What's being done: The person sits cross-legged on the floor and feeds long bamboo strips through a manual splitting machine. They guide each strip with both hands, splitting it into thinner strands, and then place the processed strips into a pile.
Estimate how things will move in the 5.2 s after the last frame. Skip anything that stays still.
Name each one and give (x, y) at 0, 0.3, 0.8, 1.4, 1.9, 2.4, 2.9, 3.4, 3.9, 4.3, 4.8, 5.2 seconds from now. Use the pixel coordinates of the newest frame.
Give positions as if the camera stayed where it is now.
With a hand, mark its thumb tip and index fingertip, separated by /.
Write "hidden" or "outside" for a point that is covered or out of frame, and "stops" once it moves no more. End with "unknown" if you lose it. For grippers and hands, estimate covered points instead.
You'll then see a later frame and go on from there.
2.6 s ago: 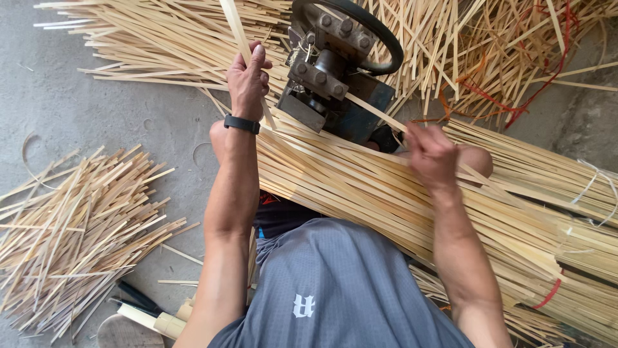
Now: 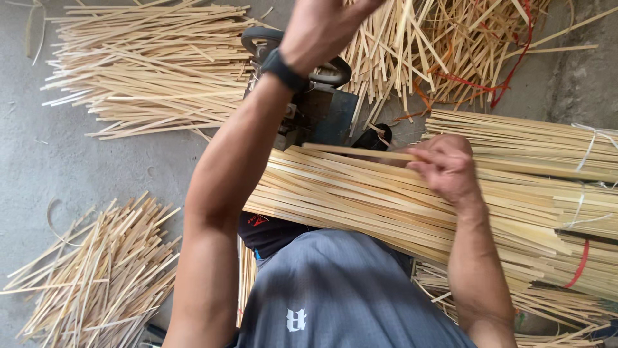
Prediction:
long bamboo strip: (425, 159) (454, 162) (418, 143) (251, 70) hidden hidden hidden hidden hidden hidden hidden hidden
long bamboo strip: hidden hidden hidden hidden (418, 160) (429, 147) (254, 74) hidden hidden hidden hidden hidden
long bamboo strip: hidden hidden hidden hidden hidden hidden hidden (436, 146) (257, 79) hidden hidden hidden
long bamboo strip: hidden hidden hidden hidden hidden hidden hidden hidden (371, 163) (395, 154) (332, 133) (185, 81)
right hand: (408, 160)/(406, 153) (440, 157)/(444, 154) (375, 127)/(379, 120) (365, 159)/(366, 156) (381, 155)/(384, 152) (393, 137)/(399, 130) (376, 161)/(379, 156) (375, 131)/(383, 116) (368, 151)/(369, 149) (436, 150)/(442, 144) (359, 138)/(362, 130) (364, 164)/(369, 160)

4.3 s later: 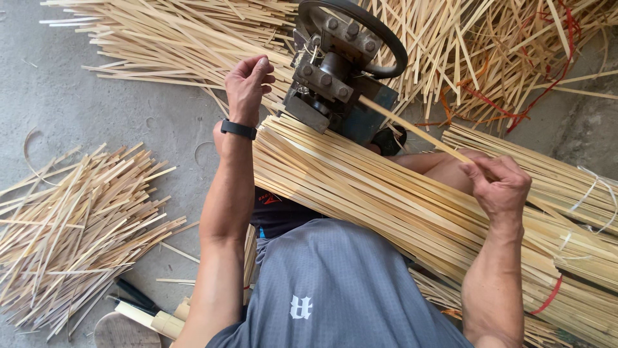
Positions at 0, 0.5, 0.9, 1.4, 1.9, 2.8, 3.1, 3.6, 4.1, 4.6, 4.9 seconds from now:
long bamboo strip: (473, 165) (407, 132) (262, 52) hidden hidden hidden hidden hidden hidden hidden hidden
long bamboo strip: hidden hidden hidden (471, 164) (574, 101) hidden hidden hidden hidden hidden hidden
long bamboo strip: hidden hidden hidden hidden hidden hidden (455, 160) (441, 148) (276, 51) hidden hidden
long bamboo strip: hidden hidden hidden hidden hidden hidden hidden hidden hidden (463, 153) (362, 100)
left hand: (263, 59)/(266, 59) (260, 57)/(263, 56) (285, 300)/(332, 248) outside (344, 287)/(349, 266) (266, 115)/(257, 119) (259, 119)/(254, 102) (265, 103)/(255, 94) (268, 99)/(261, 93) stops
right hand: (462, 162)/(468, 157) (387, 138)/(392, 130) (385, 165)/(391, 162) (481, 162)/(484, 181) (567, 137)/(564, 130) (401, 157)/(402, 157) (458, 162)/(463, 159) (409, 150)/(415, 143) (417, 167)/(416, 166) (444, 143)/(451, 143) (374, 148)/(377, 141)

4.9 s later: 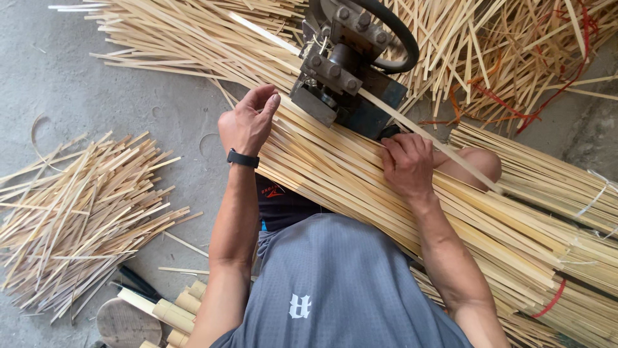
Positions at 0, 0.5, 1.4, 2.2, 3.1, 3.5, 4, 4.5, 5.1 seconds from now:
long bamboo strip: hidden (434, 174) (337, 78) hidden hidden hidden hidden hidden hidden
long bamboo strip: hidden hidden hidden (432, 186) (416, 128) (290, 48) hidden hidden hidden
long bamboo strip: hidden hidden hidden hidden hidden hidden (450, 155) (313, 62) hidden
left hand: (277, 94)/(270, 88) (276, 92)/(269, 84) (282, 87)/(278, 78) (286, 85)/(282, 75) (281, 87)/(277, 77) (282, 86)/(278, 76) (284, 86)/(280, 76) (282, 88)/(277, 80) (287, 84)/(283, 74)
right hand: (382, 148)/(385, 142) (416, 165)/(419, 163) (387, 155)/(391, 151) (402, 171)/(407, 165) (394, 134)/(400, 121) (396, 156)/(396, 155) (417, 127)/(419, 129) (391, 156)/(394, 153) (390, 161)/(394, 157)

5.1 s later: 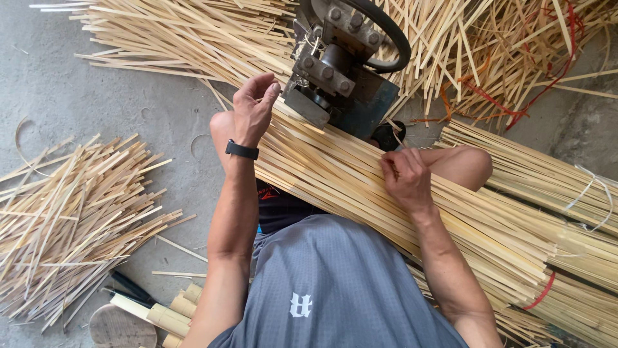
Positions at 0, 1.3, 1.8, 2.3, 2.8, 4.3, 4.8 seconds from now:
long bamboo strip: hidden (430, 175) (423, 139) (283, 45) hidden hidden hidden
long bamboo strip: hidden hidden hidden hidden (442, 153) (369, 94) hidden
right hand: (382, 160)/(385, 156) (419, 172)/(417, 172) (390, 132)/(397, 122) (391, 161)/(390, 163) (391, 122)/(396, 119) (370, 148)/(372, 139) (438, 165)/(437, 162)

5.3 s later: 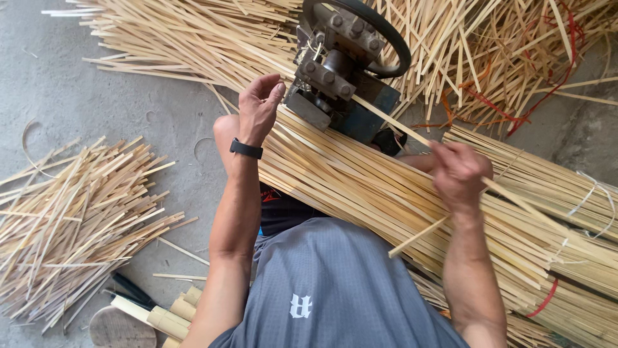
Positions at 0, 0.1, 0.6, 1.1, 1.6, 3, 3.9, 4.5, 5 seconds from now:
long bamboo strip: (459, 162) (440, 149) (288, 51) hidden hidden hidden hidden hidden hidden
long bamboo strip: (454, 213) (458, 202) (458, 190) (419, 135) (296, 59) hidden hidden hidden hidden
long bamboo strip: hidden hidden hidden hidden hidden (418, 179) (368, 103) hidden hidden
long bamboo strip: hidden hidden hidden hidden hidden hidden hidden (424, 174) (448, 159)
right hand: (436, 150)/(435, 147) (422, 152)/(416, 146) (438, 187)/(434, 180) (390, 124)/(396, 111) (382, 156)/(382, 153) (393, 172)/(396, 168) (378, 152)/(380, 149) (400, 166)/(402, 162) (416, 139)/(419, 137)

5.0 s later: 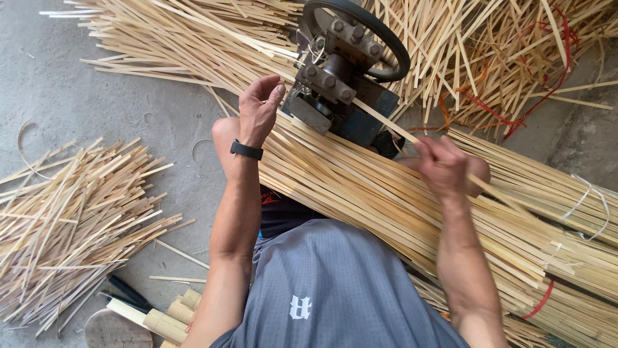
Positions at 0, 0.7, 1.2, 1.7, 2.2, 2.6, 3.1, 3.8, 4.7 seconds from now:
bundle of long bamboo strips: (398, 202) (398, 202) (398, 202) (398, 202) (398, 202) (401, 211) (397, 205) (384, 199) (384, 199)
long bamboo strip: hidden (435, 180) (460, 169) (399, 116) hidden hidden hidden hidden hidden
left hand: (283, 87)/(279, 78) (282, 86)/(279, 77) (281, 87)/(279, 78) (281, 90)/(278, 81) (281, 92)/(277, 82) (281, 93)/(276, 84) (274, 74)/(269, 63) (264, 13)/(263, 4) (260, 15)/(259, 6)
right hand: (417, 142)/(420, 140) (410, 171)/(414, 167) (443, 164)/(446, 162) (388, 151)/(389, 144) (397, 165)/(402, 156) (403, 180)/(408, 176) (417, 176)/(418, 175) (372, 145)/(375, 137) (431, 133)/(436, 139)

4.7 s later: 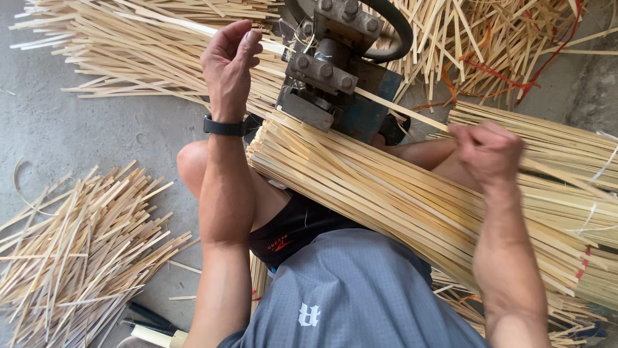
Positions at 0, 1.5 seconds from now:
left hand: (253, 33)/(250, 23) (186, 3)/(197, 10)
right hand: (453, 126)/(460, 132) (423, 171)/(426, 169)

